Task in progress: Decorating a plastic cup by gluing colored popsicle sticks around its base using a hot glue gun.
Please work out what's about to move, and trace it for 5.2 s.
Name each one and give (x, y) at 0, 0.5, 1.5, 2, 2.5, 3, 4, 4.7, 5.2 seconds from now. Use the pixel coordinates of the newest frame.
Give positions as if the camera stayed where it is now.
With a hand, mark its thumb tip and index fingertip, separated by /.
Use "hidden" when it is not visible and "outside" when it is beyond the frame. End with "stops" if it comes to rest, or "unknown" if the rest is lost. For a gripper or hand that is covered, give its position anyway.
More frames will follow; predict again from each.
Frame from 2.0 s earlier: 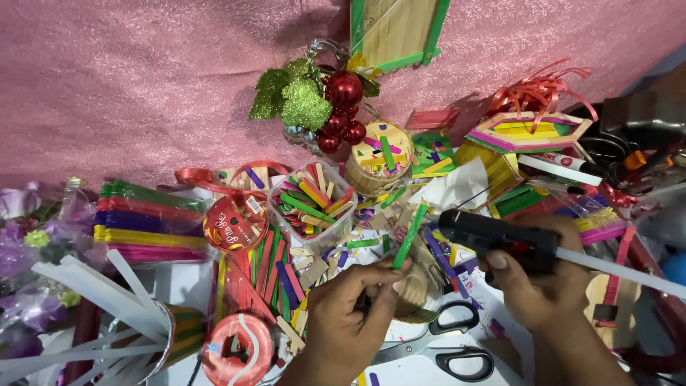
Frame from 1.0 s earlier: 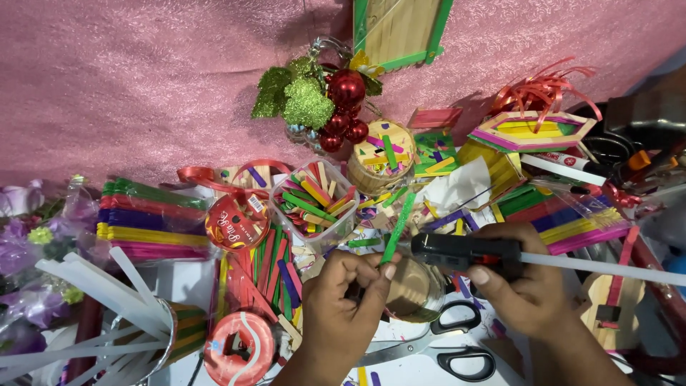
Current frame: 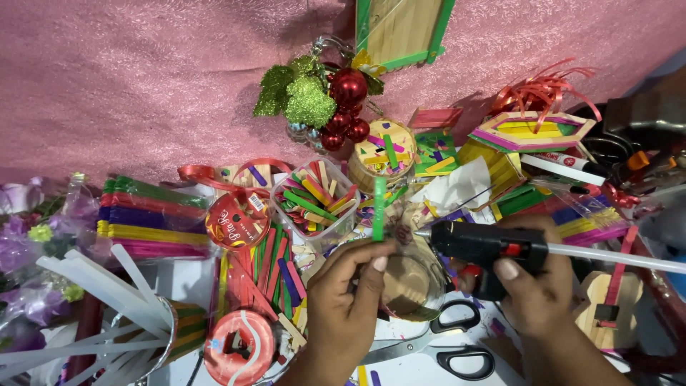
black hot glue gun: (488, 249) (463, 260) (454, 259) (451, 248) (455, 246) (494, 243) (470, 256) (474, 253) (480, 256)
green popsicle stick: (378, 212) (428, 207) (423, 210) (413, 212) (415, 212) (408, 207) (403, 221) stops
left hand: (379, 260)/(391, 246) (459, 285)/(443, 252) (447, 276)/(433, 255) (433, 265)/(421, 250) (440, 266)/(429, 255) (390, 263)/(401, 251) (390, 264)/(378, 274) (389, 270)/(381, 276) (392, 265)/(379, 274)
right hand: (499, 266)/(503, 238) (486, 279)/(478, 247) (520, 273)/(510, 240) (525, 254)/(495, 212) (525, 243)/(512, 232) (499, 262)/(499, 239) (467, 277)/(479, 256) (471, 276)/(487, 253) (480, 275)/(490, 254)

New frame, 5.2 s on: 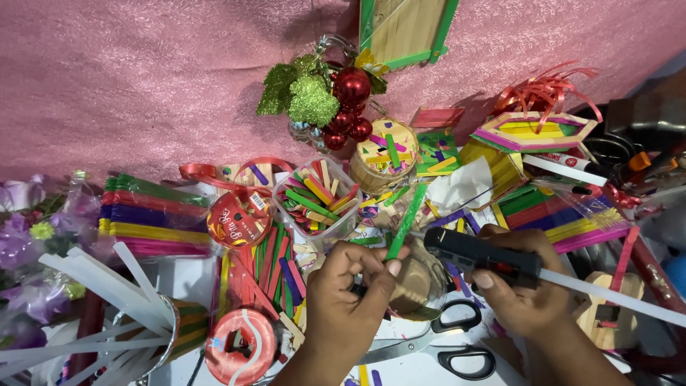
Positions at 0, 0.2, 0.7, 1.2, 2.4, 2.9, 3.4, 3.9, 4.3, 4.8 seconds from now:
black hot glue gun: (481, 255) (470, 260) (476, 255) (485, 252) (488, 256) (478, 263) (490, 252) (513, 245) (521, 238) (523, 239)
green popsicle stick: (405, 223) (407, 223) (407, 223) (410, 225) (413, 228) (416, 231) (415, 229) (420, 236) stops
left hand: (394, 265)/(380, 274) (397, 269)/(380, 275) (395, 266)/(378, 272) (395, 269)/(380, 275) (393, 270)/(380, 275) (398, 271)/(380, 278) (397, 272)/(378, 278) (400, 277)/(380, 286) stops
right hand: (482, 274)/(491, 254) (467, 282)/(476, 257) (475, 276)/(483, 253) (481, 276)/(491, 250) (484, 278)/(493, 248) (477, 284)/(482, 255) (485, 274)/(498, 244) (506, 265)/(520, 239) (515, 255)/(532, 237) (518, 255)/(535, 236)

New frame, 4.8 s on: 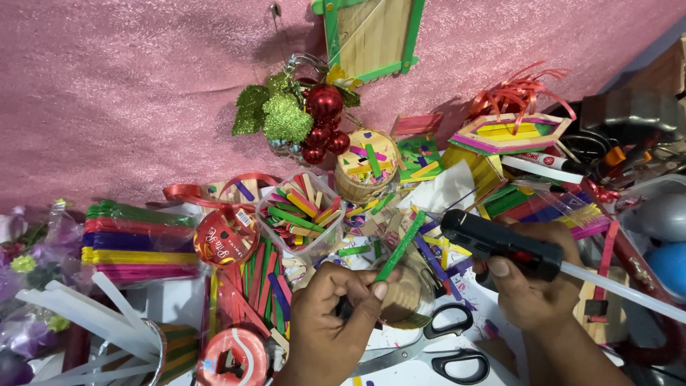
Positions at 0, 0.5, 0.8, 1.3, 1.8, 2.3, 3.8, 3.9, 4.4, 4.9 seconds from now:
black hot glue gun: (501, 243) (498, 246) (490, 225) (479, 222) (474, 229) (469, 237) (458, 240) stops
green popsicle stick: (401, 247) (401, 247) (376, 233) (369, 218) (380, 228) (408, 239) (471, 233) (493, 243) (480, 260) (504, 318)
clear plastic cup with colored sticks: (404, 295) (404, 295) (404, 295) (404, 295) (404, 295) (404, 295) (365, 270) (377, 290) (384, 291) (391, 312)
left hand: (380, 290)/(363, 301) (381, 290)/(364, 302) (362, 278)/(344, 280) (361, 274)/(365, 254) (374, 285)/(377, 264) (384, 290)/(380, 285) (344, 294)/(334, 283) (363, 311)/(355, 303) (419, 375)/(367, 251) (413, 363)/(383, 274)
right hand: (498, 260)/(514, 239) (494, 264)/(509, 235) (494, 234)/(501, 218) (490, 227)/(486, 216) (478, 237)/(482, 253) (490, 248)/(472, 282) (470, 265)/(466, 271) (488, 281)/(481, 285) (480, 296)/(468, 299) (499, 284)/(486, 252)

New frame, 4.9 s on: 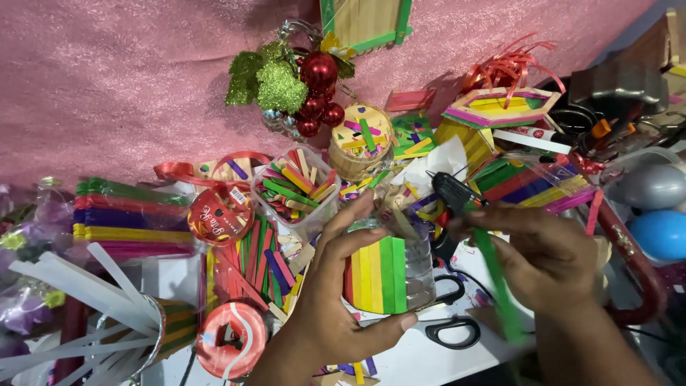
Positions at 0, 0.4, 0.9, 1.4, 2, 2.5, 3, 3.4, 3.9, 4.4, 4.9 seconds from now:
green popsicle stick: (495, 277) (461, 271) (437, 250) (437, 250) (434, 252) (434, 257) (436, 260) (436, 262) (440, 265) (442, 253) (451, 256)
clear plastic cup with colored sticks: (388, 272) (397, 278) (395, 276) (398, 277) (400, 279) (403, 284) (406, 287) (406, 289) (408, 290) (405, 276) (394, 251)
left hand: (410, 318)/(381, 234) (415, 332)/(390, 238) (415, 328)/(391, 235) (418, 331)/(394, 235) (420, 331)/(398, 239) (425, 335)/(404, 242) (429, 337)/(406, 247) (432, 340)/(411, 250) (433, 342)/(414, 257) (423, 323)/(401, 243) (402, 291)/(384, 221)
right hand: (490, 245)/(479, 216) (478, 267)/(466, 212) (448, 260)/(445, 201) (446, 267)/(447, 206) (442, 272)/(443, 214) (440, 276)/(444, 214) (439, 282)/(443, 218) (442, 283)/(444, 220) (445, 283)/(455, 227) (443, 270)/(473, 230) (427, 285)/(420, 262)

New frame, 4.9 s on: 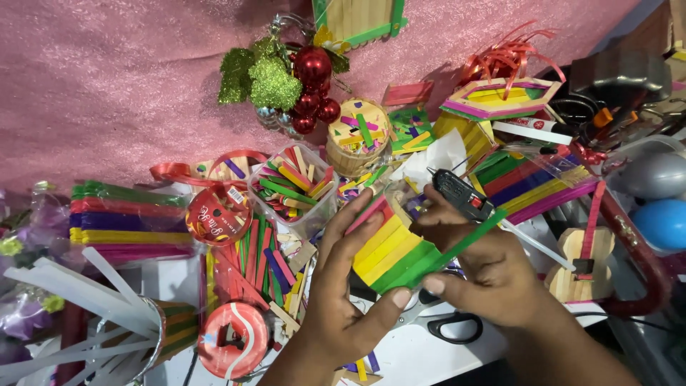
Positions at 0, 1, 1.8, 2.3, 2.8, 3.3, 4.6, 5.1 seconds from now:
green popsicle stick: (450, 252) (473, 291) (490, 317) (477, 264) (471, 258) (437, 243) (460, 219) (460, 227)
clear plastic cup with colored sticks: (392, 249) (408, 253) (411, 271) (406, 247) (403, 248) (396, 273) (411, 263) (419, 285)
left hand: (401, 289)/(381, 218) (409, 307)/(347, 205) (415, 326)/(370, 225) (409, 304)/(362, 208) (414, 306)/(357, 216) (432, 326)/(377, 226) (418, 328)/(320, 242) (433, 361)/(373, 223)
right hand: (427, 282)/(419, 259) (432, 309)/(424, 297) (434, 328)/(435, 316) (443, 286)/(427, 268) (453, 274)/(447, 270) (437, 264)/(436, 247) (463, 236)/(454, 227) (457, 235)/(463, 243)

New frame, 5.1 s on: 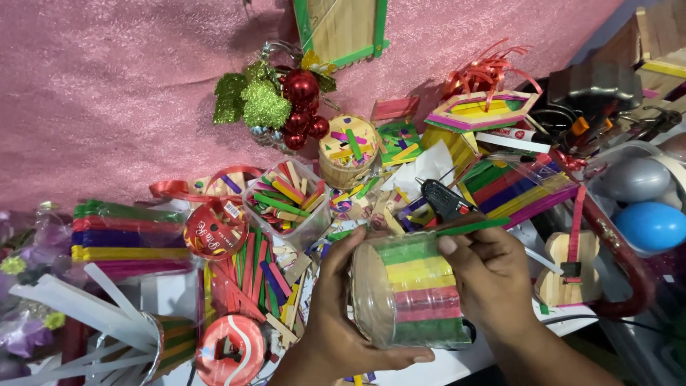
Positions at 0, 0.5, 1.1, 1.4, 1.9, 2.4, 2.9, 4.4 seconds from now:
green popsicle stick: (445, 233) (424, 223) (412, 219) (365, 210) (385, 221) (407, 238) (414, 244) (417, 242)
clear plastic cup with colored sticks: (407, 289) (386, 279) (370, 281) (313, 268) (323, 284) (356, 290) (368, 289) (377, 282)
black-handled scissors: (465, 335) (465, 335) (433, 324) (419, 338) (458, 300) (410, 283) (414, 278) (423, 272)
left hand: (419, 361)/(361, 231) (405, 348)/(345, 231) (386, 352)/(324, 227) (327, 361)/(285, 217) (340, 353)/(299, 224) (373, 346)/(323, 227) (380, 355)/(332, 228) (382, 348)/(344, 226)
right hand: (444, 240)/(450, 248) (461, 246)/(448, 251) (434, 336)/(420, 311) (463, 366)/(429, 326) (463, 333)/(453, 297) (464, 338)/(427, 298) (465, 328)/(428, 298) (466, 330)/(431, 300)

